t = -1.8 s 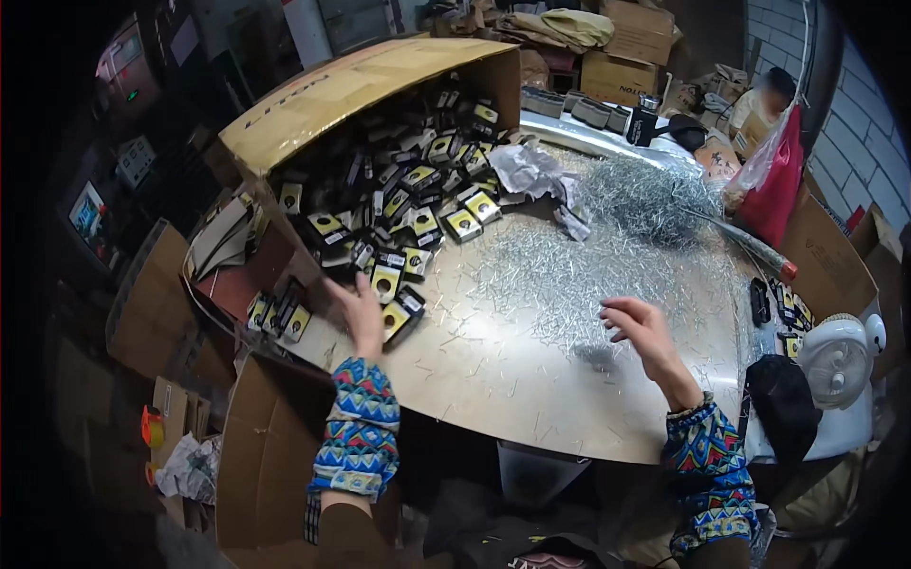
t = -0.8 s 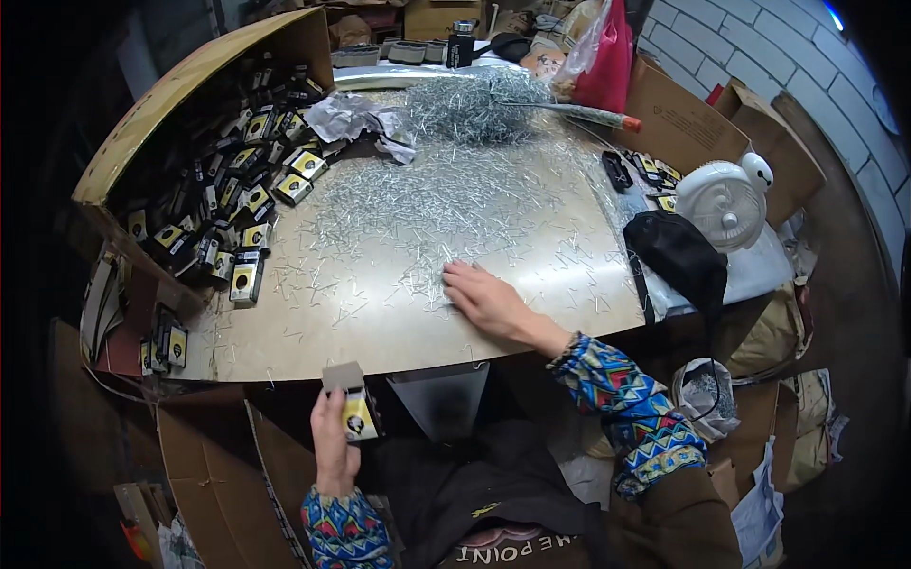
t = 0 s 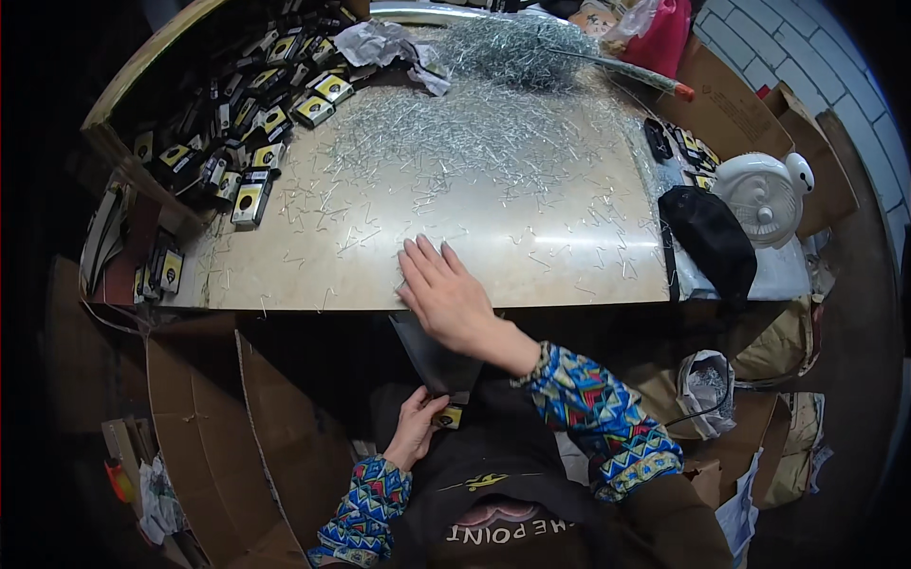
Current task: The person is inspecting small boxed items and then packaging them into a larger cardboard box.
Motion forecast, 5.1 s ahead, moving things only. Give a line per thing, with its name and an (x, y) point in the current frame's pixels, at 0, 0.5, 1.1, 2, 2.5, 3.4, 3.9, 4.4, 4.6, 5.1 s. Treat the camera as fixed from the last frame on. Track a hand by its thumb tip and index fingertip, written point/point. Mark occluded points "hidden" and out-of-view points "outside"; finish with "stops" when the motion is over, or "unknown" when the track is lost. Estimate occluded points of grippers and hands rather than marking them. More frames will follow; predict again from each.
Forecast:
small black and yellow box: (448, 414) (450, 416) (436, 427) (424, 385) (424, 378) (423, 370) (169, 265) (186, 271) stops
small black and yellow box: (249, 202) (249, 202) (249, 202) (249, 202) (249, 202) (249, 202) (249, 202) (267, 196) (308, 260) (380, 396)
left hand: (445, 398)/(445, 389) (453, 408)/(446, 390) (448, 438)/(417, 393) (450, 392)/(403, 345) (454, 379)/(408, 346) (450, 383)/(412, 345) (226, 246)/(188, 232) (274, 209)/(271, 207) (290, 247)/(300, 234) (371, 379)/(377, 369)
right hand: (402, 295)/(405, 255) (476, 351)/(453, 338) (453, 414)/(448, 402) (448, 359)/(441, 347) (441, 379)/(429, 356) (438, 373)/(432, 356) (448, 348)/(433, 329) (437, 209)/(445, 185) (484, 208)/(486, 186) (449, 224)/(443, 193)

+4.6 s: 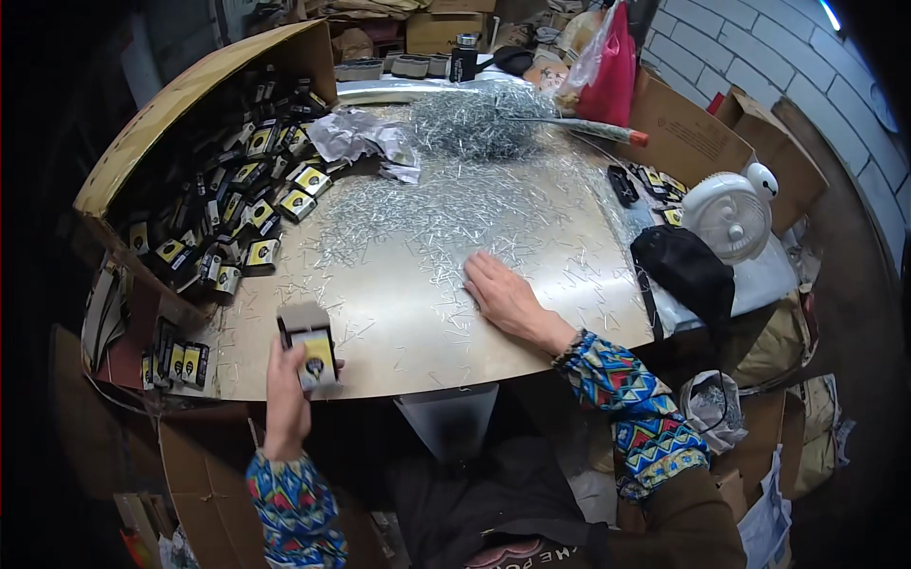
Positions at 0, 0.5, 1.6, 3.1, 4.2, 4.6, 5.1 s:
small black and yellow box: (312, 354) (395, 470) (454, 481) (435, 449) (433, 445) (432, 438) (375, 374)
left hand: (294, 343)/(301, 329) (383, 455)/(388, 445) (473, 485)/(440, 459) (457, 453)/(414, 412) (461, 445)/(419, 416) (454, 437)/(421, 417) (405, 378)/(353, 355)
right hand: (468, 287)/(467, 265) (437, 308)/(428, 278) (472, 477)/(450, 461) (450, 431)/(451, 421) (448, 441)/(438, 415) (446, 434)/(438, 419) (499, 362)/(488, 350)

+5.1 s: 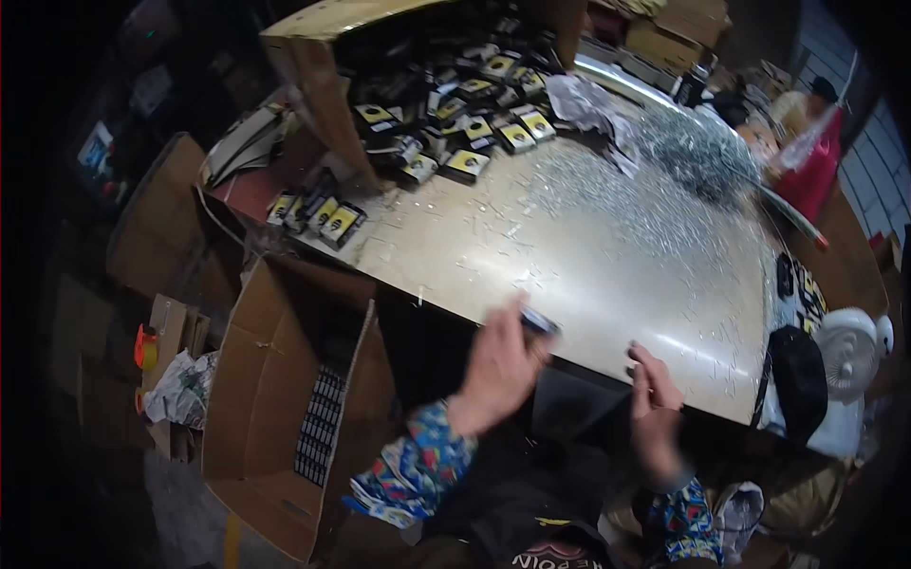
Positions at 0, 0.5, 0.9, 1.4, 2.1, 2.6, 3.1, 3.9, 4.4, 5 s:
small black and yellow box: (538, 323) (354, 220) (332, 229) stops
small black and yellow box: (464, 165) (464, 165) (464, 165) (462, 155) (512, 296) (494, 445) (525, 461) (492, 451) (530, 434) (538, 415)
left hand: (553, 341)/(515, 296) (366, 223)/(334, 214) (435, 267)/(399, 240) (472, 170)/(459, 159) (506, 270)/(513, 270) (499, 428)/(502, 420) (519, 448)/(524, 434) (505, 462)/(487, 423) (541, 440)/(530, 412) (546, 425)/(533, 395)
right hand: (636, 369)/(635, 353) (620, 370)/(618, 358) (611, 373)/(611, 359) (550, 234)/(555, 206) (638, 300)/(642, 278) (577, 292)/(581, 266) (562, 402)/(560, 370) (538, 466)/(535, 447) (536, 440)/(544, 418) (548, 417)/(550, 399)

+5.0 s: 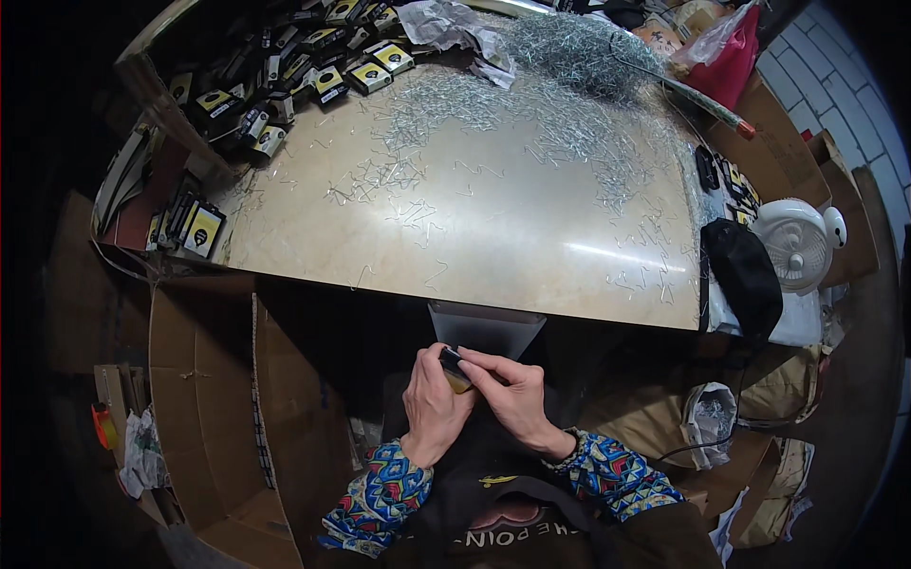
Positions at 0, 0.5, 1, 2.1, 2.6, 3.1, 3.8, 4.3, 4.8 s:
small black and yellow box: (454, 368) (474, 345) (471, 245) (217, 213) stops
small black and yellow box: (268, 141) (268, 141) (268, 141) (261, 146) (353, 207) (424, 399) (460, 409) (448, 417) (458, 392)
left hand: (471, 375)/(445, 346) (490, 356)/(457, 310) (465, 257)/(454, 232) (308, 151)/(296, 138) (369, 223)/(349, 165) (418, 381)/(423, 370) (468, 407)/(464, 389) (459, 428)/(442, 390) (482, 397)/(450, 352)
right hand: (466, 367)/(464, 347) (500, 338)/(488, 319) (503, 255)/(498, 223) (539, 200)/(558, 172) (515, 214)/(521, 187) (475, 245)/(481, 206) (501, 365)/(481, 355) (470, 424)/(454, 406) (477, 376)/(475, 373)

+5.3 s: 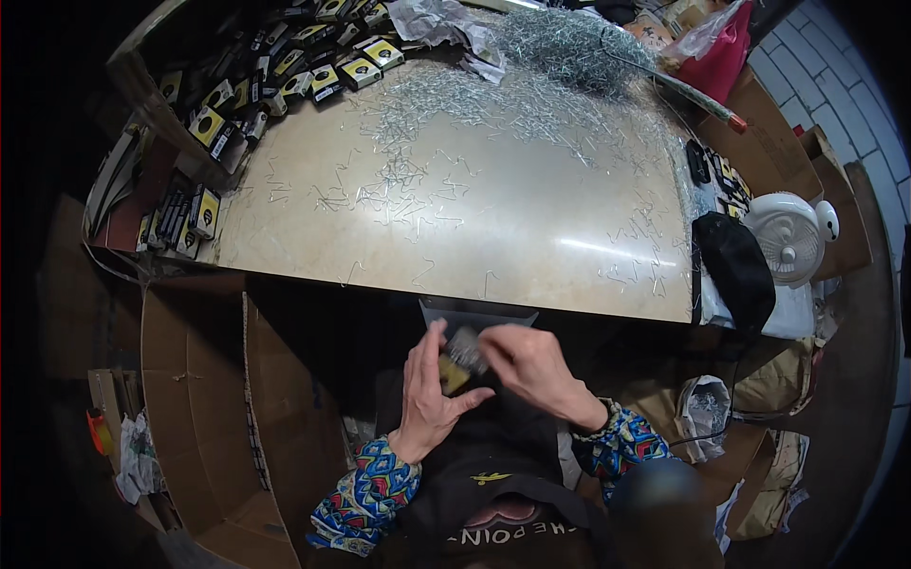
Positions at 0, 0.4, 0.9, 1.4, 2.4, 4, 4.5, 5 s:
small black and yellow box: (457, 367) (454, 350) (447, 348) (449, 353) (448, 359) hidden hidden hidden
left hand: (491, 391)/(442, 326) (473, 367)/(436, 312) (465, 355)/(432, 310) (477, 363)/(435, 311) (477, 363)/(444, 322) (225, 156)/(222, 122) (234, 138)/(238, 134) (218, 137)/(221, 126)
right hand: (482, 350)/(480, 339) (489, 325)/(485, 315) (464, 343)/(458, 331) (467, 355)/(461, 333) (466, 355)/(462, 328) (392, 200)/(388, 175) (519, 197)/(519, 168) (553, 207)/(551, 179)

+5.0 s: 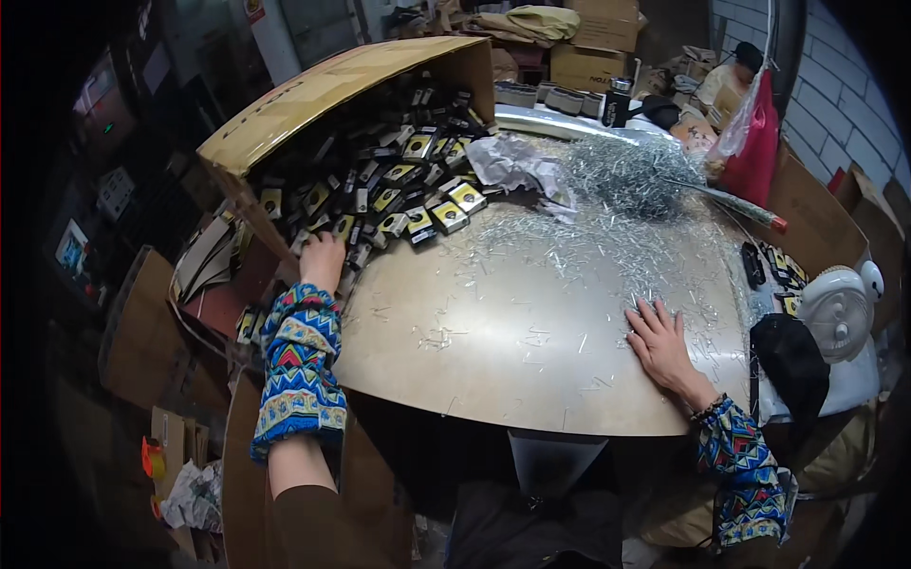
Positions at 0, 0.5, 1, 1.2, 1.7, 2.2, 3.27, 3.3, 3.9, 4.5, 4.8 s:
small black and yellow box: hidden (469, 328) (436, 339) (427, 343) (479, 490) (531, 516) (524, 493) (524, 491) (527, 477) (530, 472) (534, 474)
left hand: (332, 249)/(335, 240) (458, 330)/(453, 312) (441, 349)/(423, 306) (436, 350)/(412, 311) (474, 471)/(480, 465) (536, 504)/(532, 491) (537, 507)/(517, 463) (538, 504)/(518, 461) (541, 483)/(522, 444) (549, 484)/(525, 438) (548, 474)/(526, 442)
right hand: (635, 337)/(634, 310) (626, 321)/(631, 292) (621, 347)/(619, 322) (617, 335)/(621, 310) (563, 351)/(562, 315) (529, 455)/(535, 422) (546, 484)/(549, 474) (546, 483)/(549, 471) (536, 475)/(536, 462) (550, 457)/(555, 423) (541, 478)/(543, 455)

